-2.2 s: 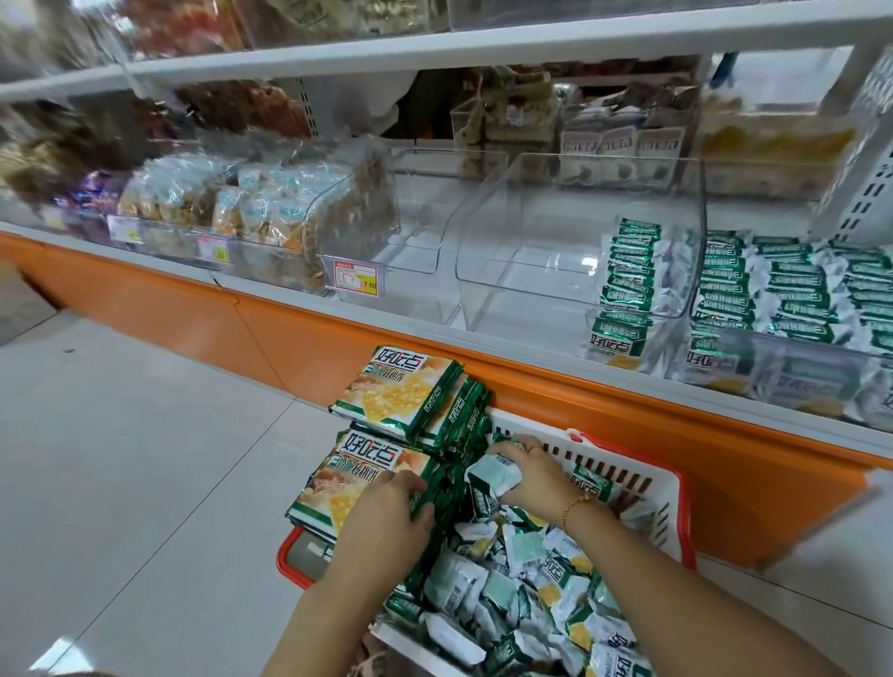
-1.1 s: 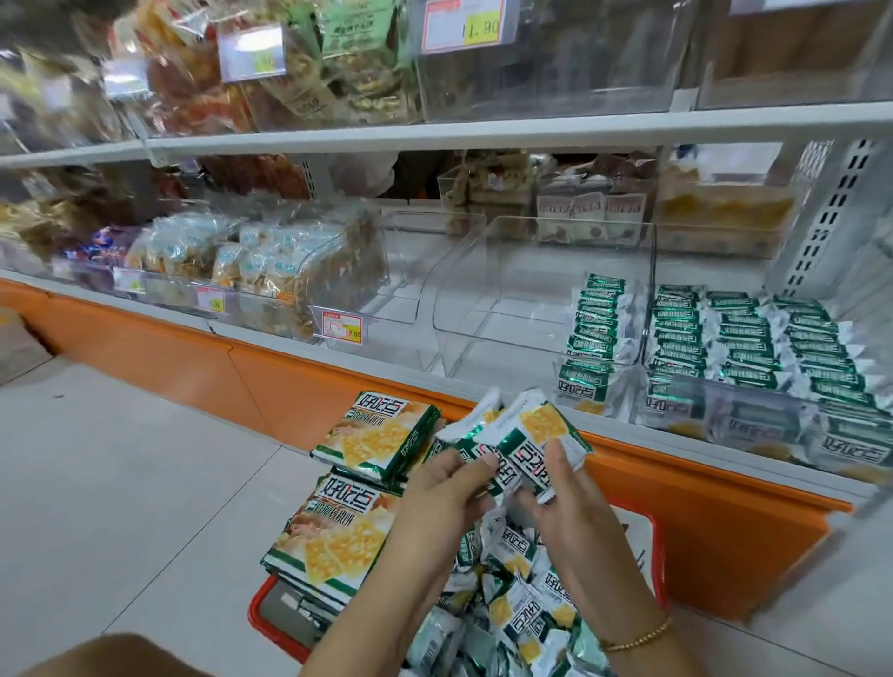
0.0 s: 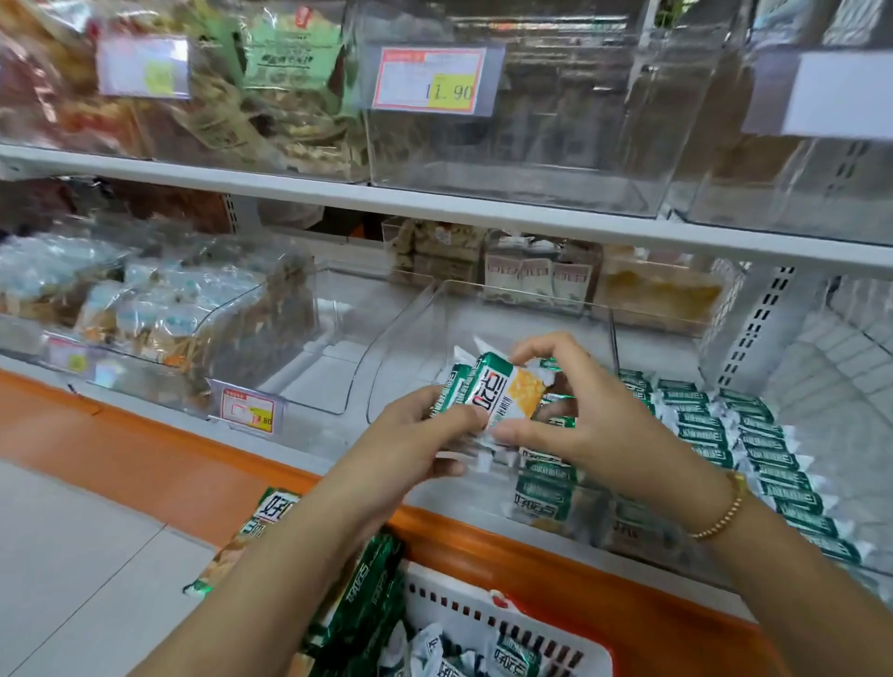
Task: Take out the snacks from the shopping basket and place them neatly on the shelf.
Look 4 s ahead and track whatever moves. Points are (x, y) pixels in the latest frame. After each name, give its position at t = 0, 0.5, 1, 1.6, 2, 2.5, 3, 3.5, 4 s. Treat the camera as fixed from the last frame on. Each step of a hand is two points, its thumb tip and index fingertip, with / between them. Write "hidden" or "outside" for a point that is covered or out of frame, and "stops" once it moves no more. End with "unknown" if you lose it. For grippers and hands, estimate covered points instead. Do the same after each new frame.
bunch of small green-and-white cracker packets: (491, 394) (465, 356) (498, 360) stops
bunch of small green-and-white cracker packets: hidden hidden hidden hidden hidden outside (437, 663) (428, 617) (465, 582)
left hand: (483, 416)/(491, 403) (465, 372)/(419, 326) (467, 418)/(471, 428) (422, 440)/(432, 395) (402, 509)/(364, 533) unknown
right hand: (492, 432)/(509, 363) (463, 388)/(450, 328) (493, 379)/(503, 342) (514, 363)/(499, 340) (450, 386)/(478, 382) unknown

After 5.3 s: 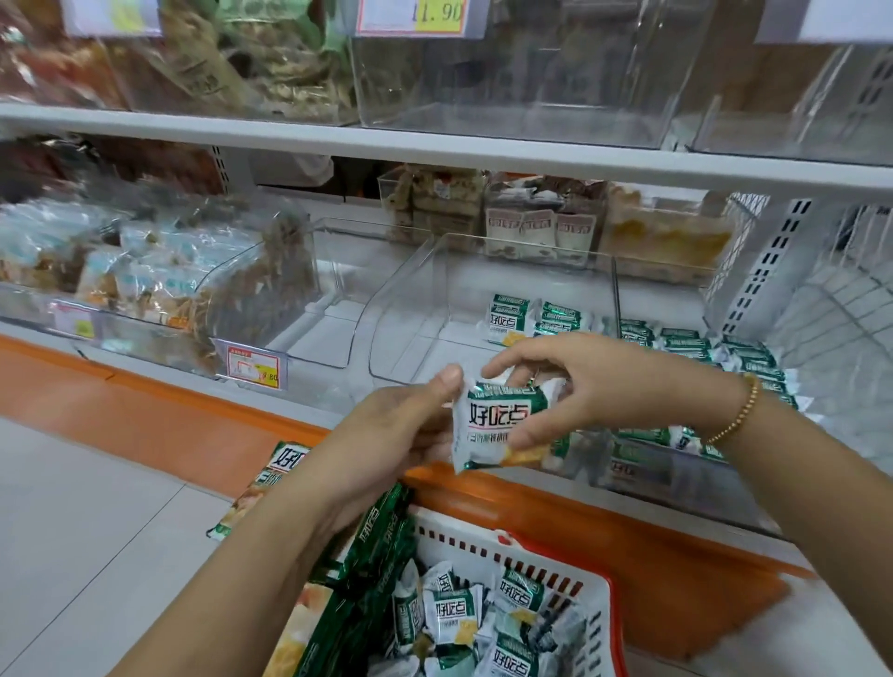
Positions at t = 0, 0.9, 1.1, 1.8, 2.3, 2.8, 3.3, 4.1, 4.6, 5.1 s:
bunch of small green-and-white cracker packets: (502, 422) (503, 336) stops
bunch of small green-and-white cracker packets: hidden hidden hidden hidden hidden (483, 638) outside (428, 603) (444, 416) (476, 370)
left hand: (462, 376)/(491, 406) (442, 385)/(452, 363) (433, 381)/(444, 371) outside outside outside outside (411, 589)/(420, 590) (382, 358)/(426, 381) (440, 402)/(442, 363)
right hand: (501, 445)/(476, 382) (498, 361)/(517, 313) (504, 355)/(523, 308) outside/(502, 629) (500, 667)/(508, 642) (482, 668)/(489, 636) outside (441, 660)/(422, 604) (445, 449)/(458, 398) (470, 387)/(489, 360)

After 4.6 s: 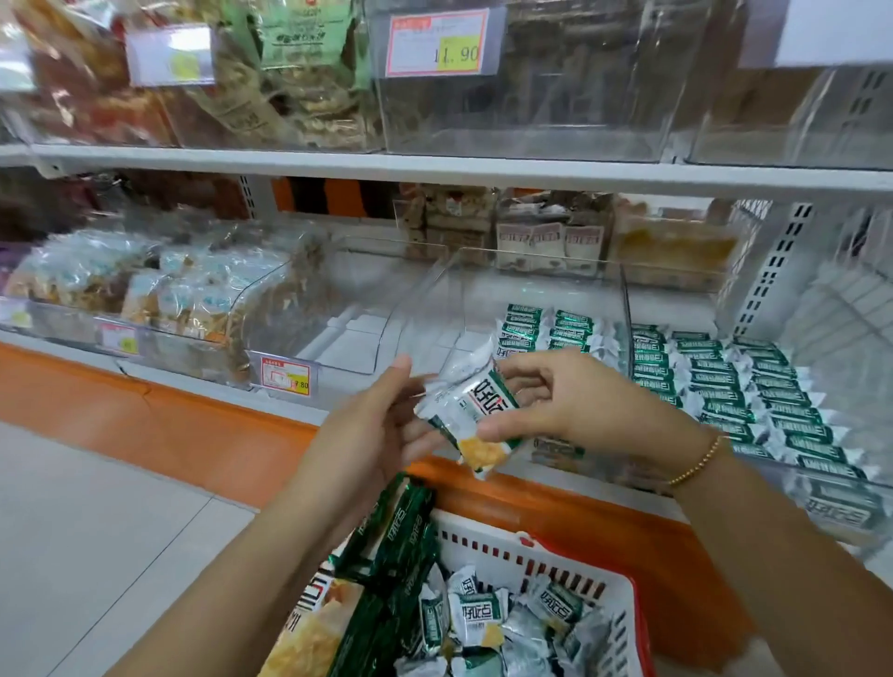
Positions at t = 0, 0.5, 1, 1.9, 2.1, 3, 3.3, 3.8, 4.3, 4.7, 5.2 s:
bunch of small green-and-white cracker packets: (470, 409) (493, 374) (505, 374) stops
bunch of small green-and-white cracker packets: hidden hidden hidden (472, 637) (467, 616) (460, 608) (463, 615) (493, 641) (511, 530) (518, 342) (505, 394)
left hand: (412, 359)/(451, 380) (463, 402)/(462, 366) (460, 427)/(463, 372) (458, 602)/(426, 627) outside outside outside (441, 649)/(442, 632) (470, 535)/(491, 556) (454, 400)/(457, 369) (462, 413)/(471, 367)
right hand: (473, 438)/(483, 393) (488, 391)/(506, 366) (507, 396)/(501, 351) (462, 499)/(491, 498) (465, 616)/(465, 576) (448, 612)/(487, 621) (450, 623)/(470, 613) (499, 670)/(493, 622) (524, 568)/(506, 495) (505, 354)/(515, 319) (498, 411)/(501, 367)

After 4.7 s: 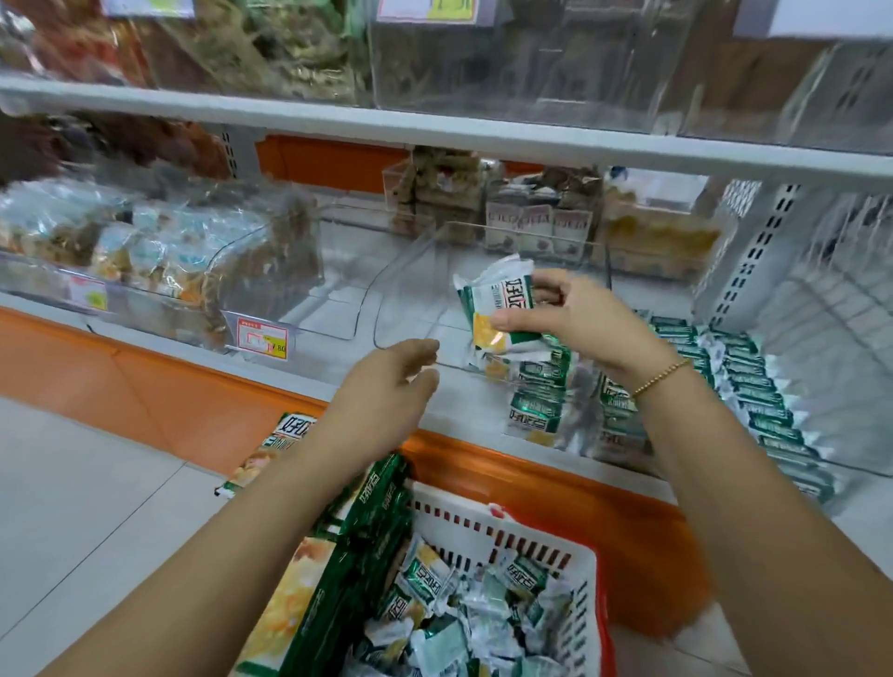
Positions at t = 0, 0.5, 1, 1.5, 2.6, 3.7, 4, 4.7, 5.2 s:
bunch of small green-and-white cracker packets: (500, 307) (485, 368) (483, 377) stops
bunch of small green-and-white cracker packets: hidden hidden hidden hidden outside (439, 507) (436, 440) (467, 309) (469, 368)
left hand: (433, 364)/(437, 335) (440, 380)/(452, 336) (469, 457)/(439, 483) outside (410, 669)/outside (451, 524)/(441, 520) (420, 453)/(426, 458) (453, 306)/(452, 302) (433, 356)/(436, 339)
right hand: (486, 320)/(498, 286) (477, 384)/(483, 341) (468, 394)/(515, 398) outside/(518, 673) outside/(484, 676) (458, 497)/(431, 439) (456, 494)/(421, 430) (454, 318)/(458, 306) (462, 368)/(473, 355)

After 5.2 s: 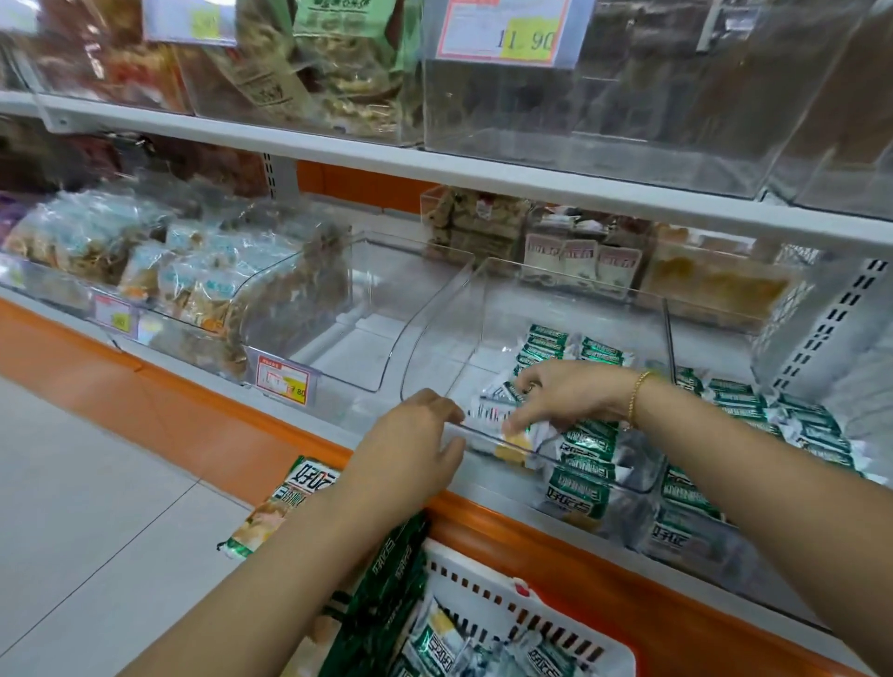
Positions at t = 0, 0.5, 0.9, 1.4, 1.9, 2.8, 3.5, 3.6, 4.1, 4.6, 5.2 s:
bunch of small green-and-white cracker packets: (502, 426) (495, 453) (498, 456) (511, 459) (512, 463) (505, 468) stops
bunch of small green-and-white cracker packets: hidden hidden hidden hidden hidden (541, 672) outside outside (533, 675) (518, 663) (497, 635)
left hand: (466, 423)/(470, 400) (466, 423)/(472, 400) (465, 424)/(473, 402) (470, 411)/(481, 394) (487, 429)/(498, 404) outside outside outside outside outside (433, 639)/(453, 651)
right hand: (497, 433)/(508, 414) (499, 447)/(461, 399) (492, 462)/(447, 412) (510, 439)/(480, 428) (546, 430)/(492, 424) outside outside outside outside/(534, 651) outside (514, 640)/(513, 597)

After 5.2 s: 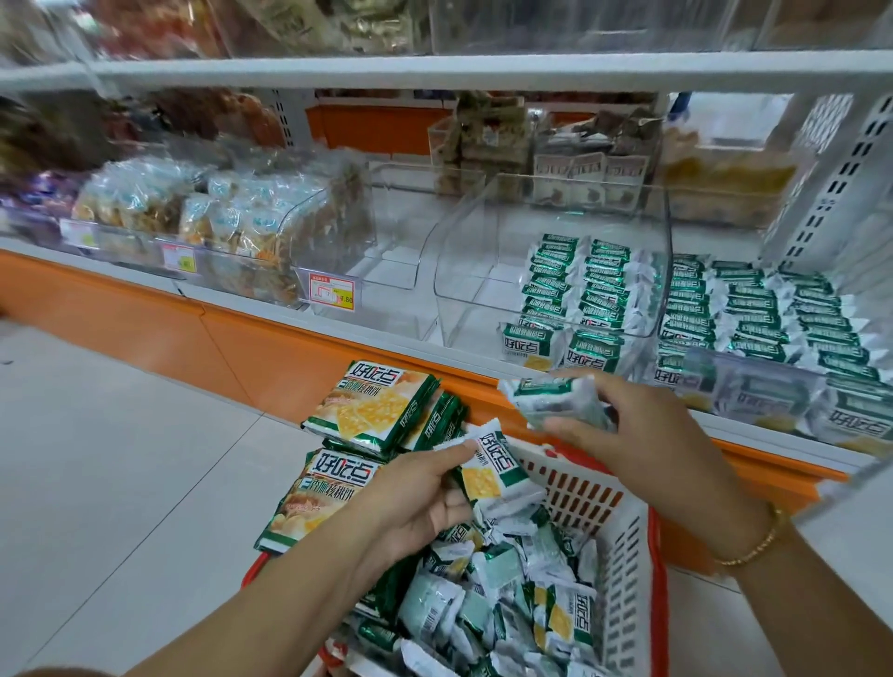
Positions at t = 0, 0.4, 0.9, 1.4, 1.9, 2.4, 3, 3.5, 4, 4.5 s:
bunch of small green-and-white cracker packets: (527, 436) (494, 403) (515, 306) (543, 300) (519, 278) (510, 196) (509, 241) (512, 253) stops
left hand: (479, 450)/(495, 461) (510, 378)/(512, 399) (500, 285)/(513, 303) (499, 254)/(542, 295) (519, 265)/(527, 275) (480, 274)/(480, 263) (475, 289)/(485, 293) (478, 288)/(480, 289) (497, 507)/(469, 521) (379, 655)/(368, 652)
right hand: (538, 417)/(536, 395) (517, 421)/(482, 360) (513, 319)/(522, 300) (601, 278)/(554, 263) (512, 249)/(503, 244) (501, 226)/(511, 197) (519, 259)/(528, 245) (511, 232)/(515, 236) (520, 487)/(525, 481) (468, 540)/(463, 530)

